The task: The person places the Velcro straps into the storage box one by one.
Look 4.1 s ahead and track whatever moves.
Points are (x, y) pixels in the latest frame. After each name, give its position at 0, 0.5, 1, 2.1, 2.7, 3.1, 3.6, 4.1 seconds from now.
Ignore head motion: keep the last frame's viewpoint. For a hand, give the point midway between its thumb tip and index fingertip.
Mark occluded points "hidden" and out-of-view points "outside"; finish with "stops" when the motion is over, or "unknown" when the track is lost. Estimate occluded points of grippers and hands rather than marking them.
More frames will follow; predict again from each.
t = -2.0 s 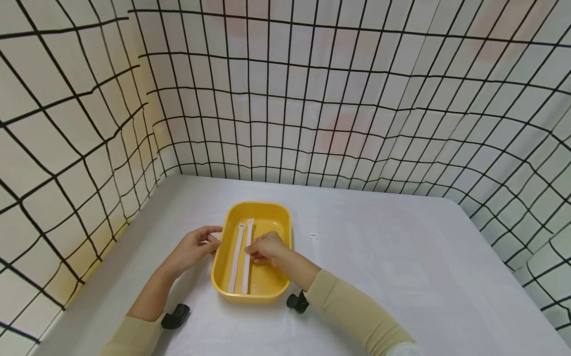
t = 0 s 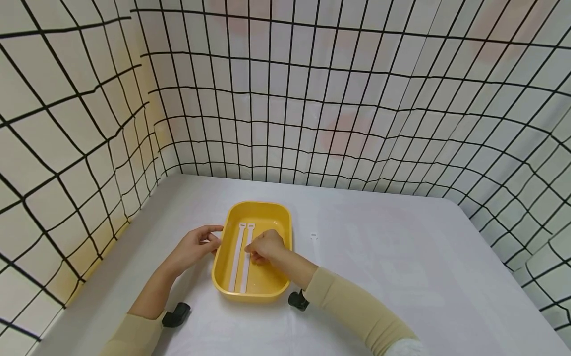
right hand: (253, 249) (252, 244) (263, 234) (292, 234) (304, 238) (311, 240) (315, 239) (320, 241)

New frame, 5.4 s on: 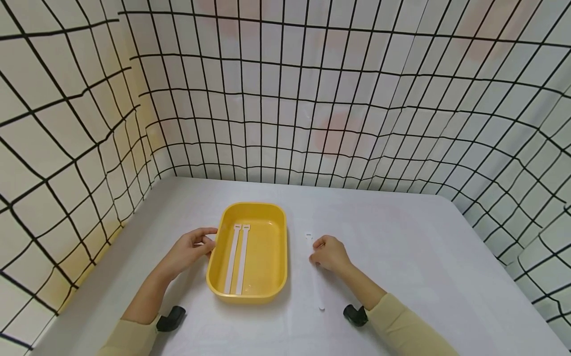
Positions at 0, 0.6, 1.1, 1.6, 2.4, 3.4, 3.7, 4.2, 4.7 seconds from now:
white Velcro strap: (316, 271) (313, 270) (314, 270) (313, 264) (310, 255) (301, 246) (298, 245) (293, 244) (287, 244)
right hand: (317, 254) (315, 256) (314, 254) (316, 249) (314, 239) (306, 230) (303, 230) (298, 229) (293, 228)

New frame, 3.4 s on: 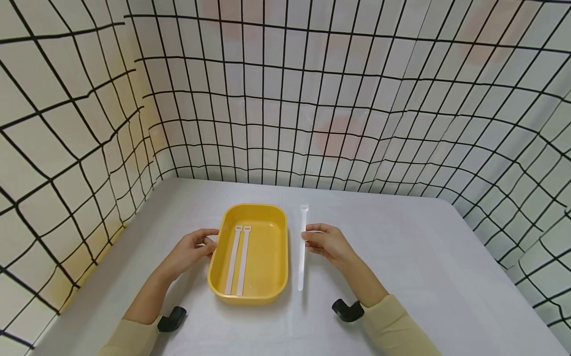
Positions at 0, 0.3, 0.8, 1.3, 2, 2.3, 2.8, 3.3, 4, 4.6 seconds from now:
white Velcro strap: (302, 247) (300, 246) (294, 245) (289, 245) (282, 244) (278, 243) (274, 243) (266, 242) (255, 244) (250, 248)
right hand: (307, 232) (304, 232) (299, 231) (294, 230) (287, 229) (282, 229) (279, 227) (272, 226) (259, 229) (255, 232)

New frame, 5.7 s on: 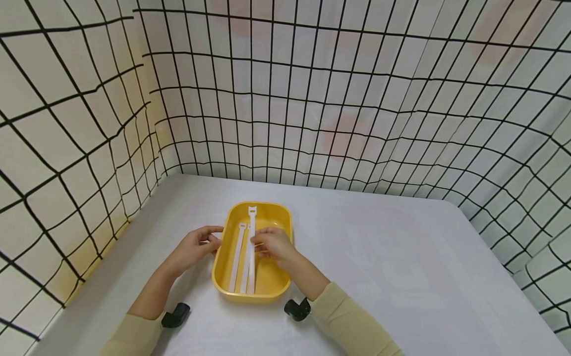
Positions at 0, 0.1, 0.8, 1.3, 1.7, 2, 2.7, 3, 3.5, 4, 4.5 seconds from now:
right hand: (256, 237) (256, 239) (262, 245) (262, 247) (266, 250) (269, 250) (264, 241) (256, 241) (259, 237) (298, 247) (344, 249)

